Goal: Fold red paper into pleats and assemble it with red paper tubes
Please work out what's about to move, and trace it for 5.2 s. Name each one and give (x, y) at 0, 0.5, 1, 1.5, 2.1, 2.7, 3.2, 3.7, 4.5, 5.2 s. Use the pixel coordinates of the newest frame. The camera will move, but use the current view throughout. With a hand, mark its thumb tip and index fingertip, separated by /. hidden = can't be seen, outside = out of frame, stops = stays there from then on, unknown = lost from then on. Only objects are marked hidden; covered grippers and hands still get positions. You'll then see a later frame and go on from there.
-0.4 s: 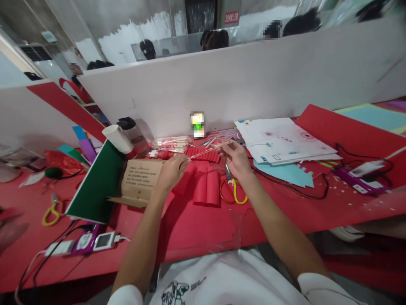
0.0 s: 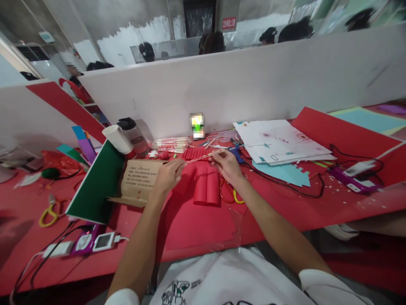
wooden chopstick: (203, 158) (210, 157) (203, 160) (200, 164) (203, 155) (204, 158) (208, 159) (206, 157) (211, 158) (213, 168)
wooden chopstick: (203, 157) (210, 155) (203, 159) (200, 163) (203, 154) (203, 156) (208, 157) (201, 148) (209, 144) (209, 144)
clear chopstick wrapper: (200, 158) (199, 160) (192, 164) (190, 168) (175, 162) hidden hidden hidden hidden hidden
left hand: (185, 165)/(187, 166) (191, 166)/(191, 167) (190, 168)/(189, 168) (190, 172)/(193, 164) (174, 166)/(174, 166) unknown
right hand: (209, 155)/(212, 156) (206, 157)/(203, 159) (214, 151)/(210, 154) (207, 159)/(207, 158) (224, 147)/(225, 147) (223, 147)/(224, 149) (220, 149)/(220, 150) (215, 150)/(215, 150) (206, 160)/(205, 159) (207, 157)/(210, 153)

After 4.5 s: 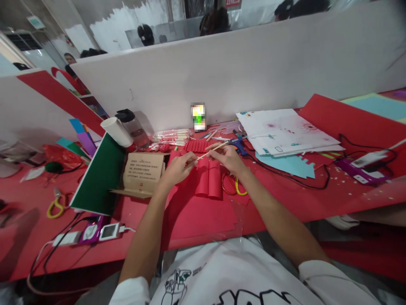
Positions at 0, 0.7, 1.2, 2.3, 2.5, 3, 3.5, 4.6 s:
wooden chopstick: (213, 150) (215, 160) (206, 159) (206, 153) (209, 146) (201, 150) (201, 153) (221, 146)
red paper tube: (188, 175) (187, 168) (187, 166) (191, 169) (192, 168) (192, 168) (189, 169) (177, 156)
left hand: (196, 162)/(197, 163) (188, 161)/(192, 152) (183, 150)/(192, 157) (189, 153)/(194, 164) (188, 153)/(194, 164) (188, 153)/(192, 163) (192, 159)/(198, 157) (177, 149)/(179, 148)
right hand: (208, 152)/(206, 151) (208, 149)/(211, 145) (203, 159)/(200, 152) (204, 156)/(198, 149) (207, 154)/(201, 145) (198, 162)/(191, 160) (199, 159)/(193, 157) (213, 145)/(212, 143)

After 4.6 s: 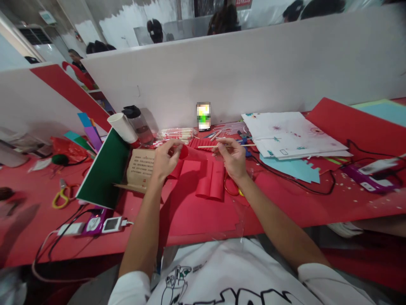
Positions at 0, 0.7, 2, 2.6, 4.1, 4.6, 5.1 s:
wooden chopstick: (226, 146) (213, 158) (219, 153) (217, 155) (219, 156) (219, 155) (214, 151)
red paper tube: (182, 153) (189, 150) (195, 159) (194, 160) (193, 161) (193, 161) (188, 159)
left hand: (181, 146)/(184, 146) (180, 141)/(188, 141) (207, 166)/(198, 151) (201, 167)/(196, 153) (200, 158)/(198, 160) (199, 157)/(199, 159) (193, 153)/(194, 156)
right hand: (219, 144)/(217, 142) (198, 166)/(201, 143) (206, 156)/(209, 148) (203, 156)/(208, 150) (204, 158)/(206, 155) (204, 156)/(206, 154) (207, 157)/(205, 156)

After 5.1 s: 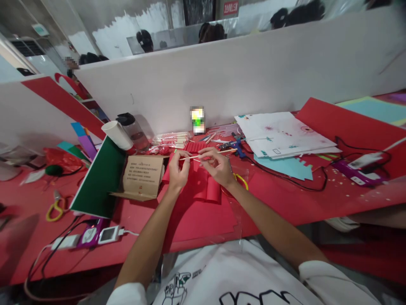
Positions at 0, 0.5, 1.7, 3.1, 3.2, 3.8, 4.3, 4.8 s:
right hand: (201, 161)/(199, 160) (203, 158)/(203, 157) (209, 170)/(207, 177) (240, 153)/(242, 153) (242, 152)/(244, 152) (233, 140)/(238, 131) (234, 142)/(235, 135) (234, 136)/(236, 128)

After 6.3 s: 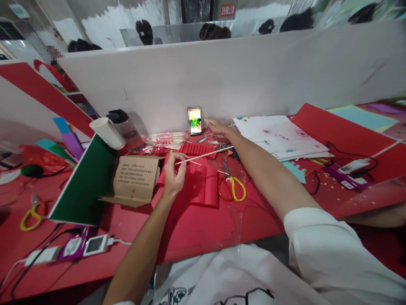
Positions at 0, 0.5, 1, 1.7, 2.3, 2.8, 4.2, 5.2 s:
pale pink pen: (211, 123) (216, 118) (228, 108) (204, 150) (203, 151) (204, 140) (201, 147) (201, 147)

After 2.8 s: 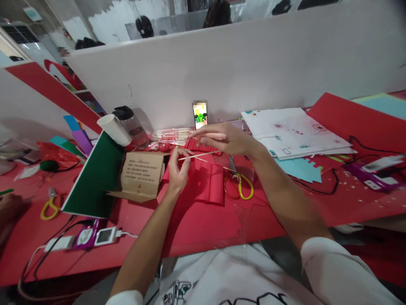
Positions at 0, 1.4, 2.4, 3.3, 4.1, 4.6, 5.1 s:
pale pink pen: (208, 136) (205, 143) stops
right hand: (200, 142)/(196, 147) (196, 154)/(197, 159) stops

